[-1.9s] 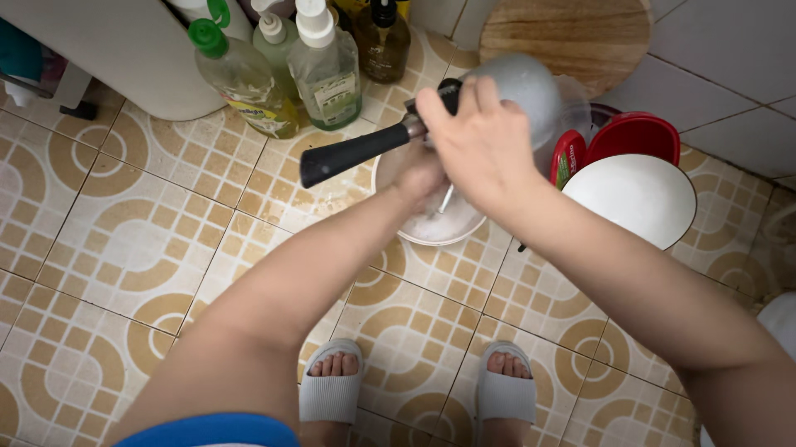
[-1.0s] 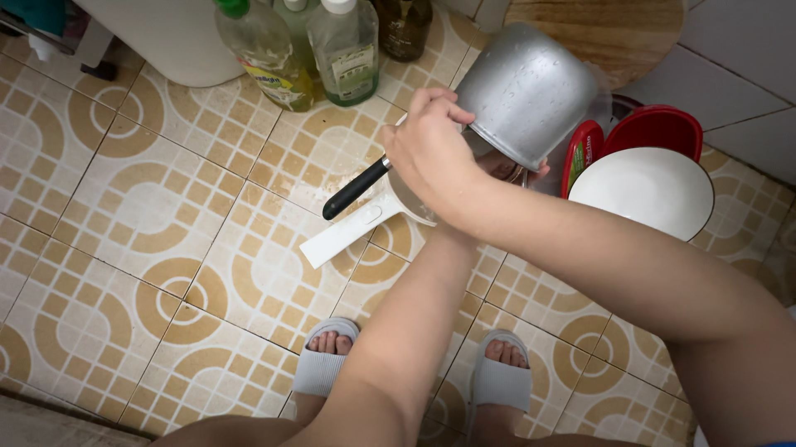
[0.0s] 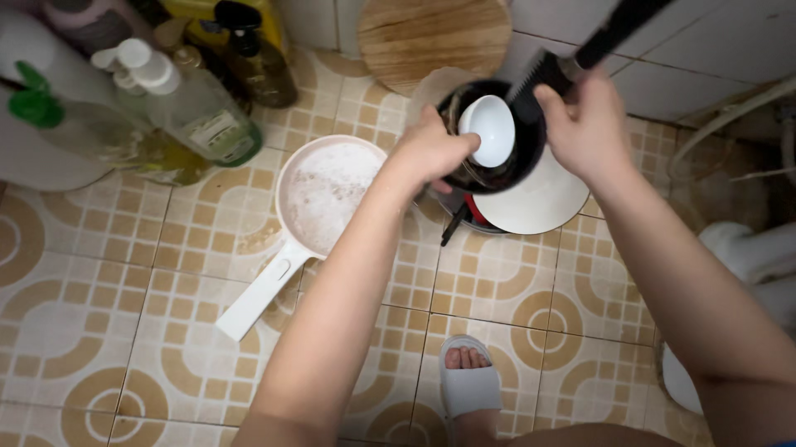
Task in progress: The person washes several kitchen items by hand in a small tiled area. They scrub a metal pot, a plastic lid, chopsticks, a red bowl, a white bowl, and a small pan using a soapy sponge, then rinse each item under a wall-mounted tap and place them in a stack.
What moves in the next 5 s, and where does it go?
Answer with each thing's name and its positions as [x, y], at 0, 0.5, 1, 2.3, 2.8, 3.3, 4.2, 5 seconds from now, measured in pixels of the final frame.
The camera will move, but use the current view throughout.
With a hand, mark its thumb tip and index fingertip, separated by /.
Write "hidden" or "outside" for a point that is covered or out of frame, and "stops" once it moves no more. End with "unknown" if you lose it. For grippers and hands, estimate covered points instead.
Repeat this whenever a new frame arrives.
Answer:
metal saucepan with black handle: [498, 137] [534, 180] [530, 177] [505, 193] [508, 199] [517, 190] stops
white plastic water dipper: [333, 196] [333, 196] [333, 196] [333, 196] [351, 197] [335, 187] [314, 122] [339, 92]
small white bowl: [488, 130] [529, 182] [525, 177] [499, 189] [500, 200] hidden hidden hidden
left hand: [476, 139]/[433, 114] [520, 180]/[476, 148] [514, 162]/[469, 149] [408, 243]/[408, 232] [303, 287]/[305, 265] [292, 294]/[298, 270] [301, 232]/[281, 207] [267, 205]/[260, 167]
right hand: [538, 84]/[557, 68] [574, 154]/[582, 149] [561, 149]/[575, 132] [482, 165]/[484, 152] [483, 191]/[477, 168] [462, 197]/[447, 171] [462, 204]/[446, 185] [464, 190]/[452, 173]

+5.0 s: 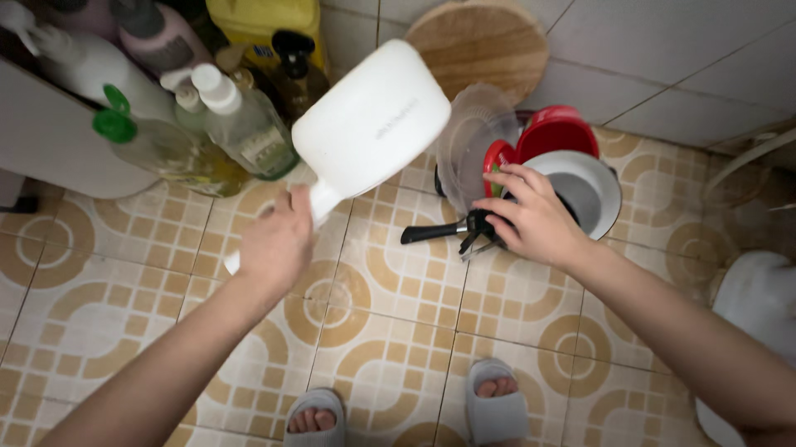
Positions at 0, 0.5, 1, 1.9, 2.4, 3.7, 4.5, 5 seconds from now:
metal saucepan with black handle: [547, 221] [531, 222] stops
white plastic water dipper: [371, 120] [377, 88] [433, 46] [412, 31] [403, 33] [446, 50] [426, 50] [426, 41]
left hand: [300, 230]/[296, 194] [353, 245]/[354, 202] [418, 242]/[414, 199] [396, 221]/[384, 173] [392, 212]/[386, 167] [382, 179]/[380, 151] [403, 218]/[402, 170] [406, 221]/[401, 168]
right hand: [491, 221]/[480, 203] outside outside [410, 73]/[438, 4] [382, 132]/[393, 135] [388, 109]/[388, 106] [414, 90]/[439, 39] [425, 84]/[446, 42]

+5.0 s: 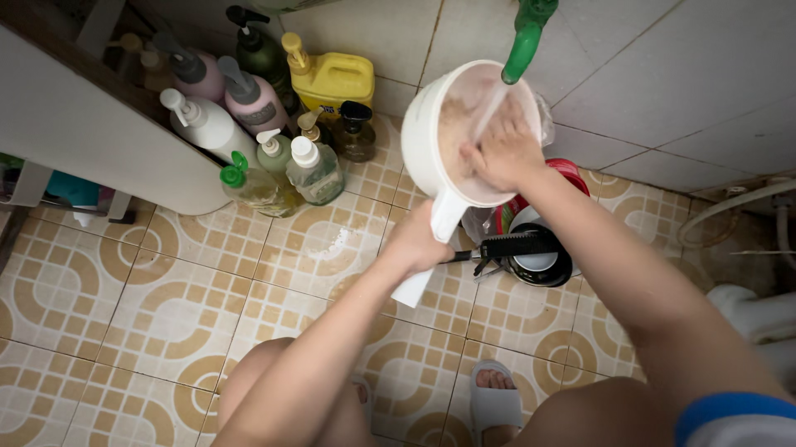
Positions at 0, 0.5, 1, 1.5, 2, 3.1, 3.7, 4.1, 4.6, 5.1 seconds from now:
white plastic water dipper: [470, 134] [448, 134] [464, 135] [479, 135] [474, 126] [475, 129] [459, 118] [457, 127] [472, 140] [475, 138]
left hand: [449, 253]/[445, 213] [442, 247]/[432, 209] [451, 252]/[442, 205] [445, 252]/[440, 210] [450, 248]/[448, 208] [476, 248]/[457, 204] [461, 233]/[444, 192] [454, 241]/[444, 198] [461, 251]/[458, 217] [464, 250]/[455, 214]
right hand: [461, 146]/[478, 114] [474, 182]/[466, 190] [439, 166]/[436, 165] [541, 91]/[531, 80] [552, 75]/[543, 66] [438, 140]/[420, 146] [429, 156]/[422, 151] [467, 148]/[470, 129] [466, 169]/[475, 175] [444, 167]/[435, 152]

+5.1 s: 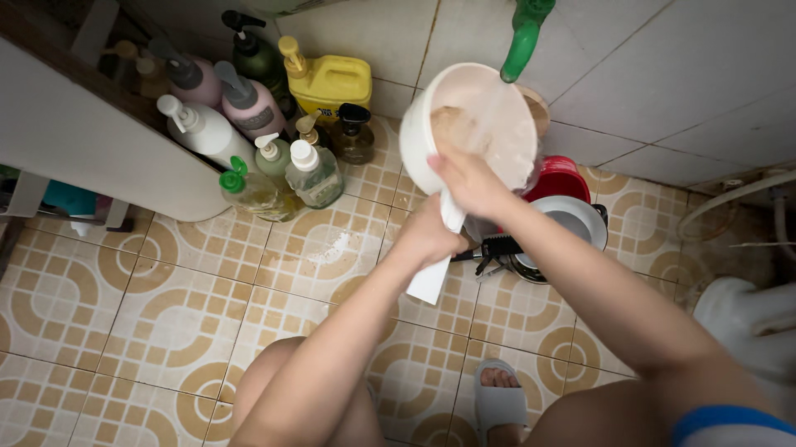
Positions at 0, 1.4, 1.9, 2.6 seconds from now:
white plastic water dipper: [469, 132] [575, 120] [555, 140] [469, 131]
left hand: [462, 245]/[452, 209] [493, 130]/[490, 124] [495, 190]/[485, 186] [470, 256]/[477, 215]
right hand: [439, 161]/[430, 147] [588, 170]/[601, 147] [584, 174]/[589, 152] [457, 152]/[462, 127]

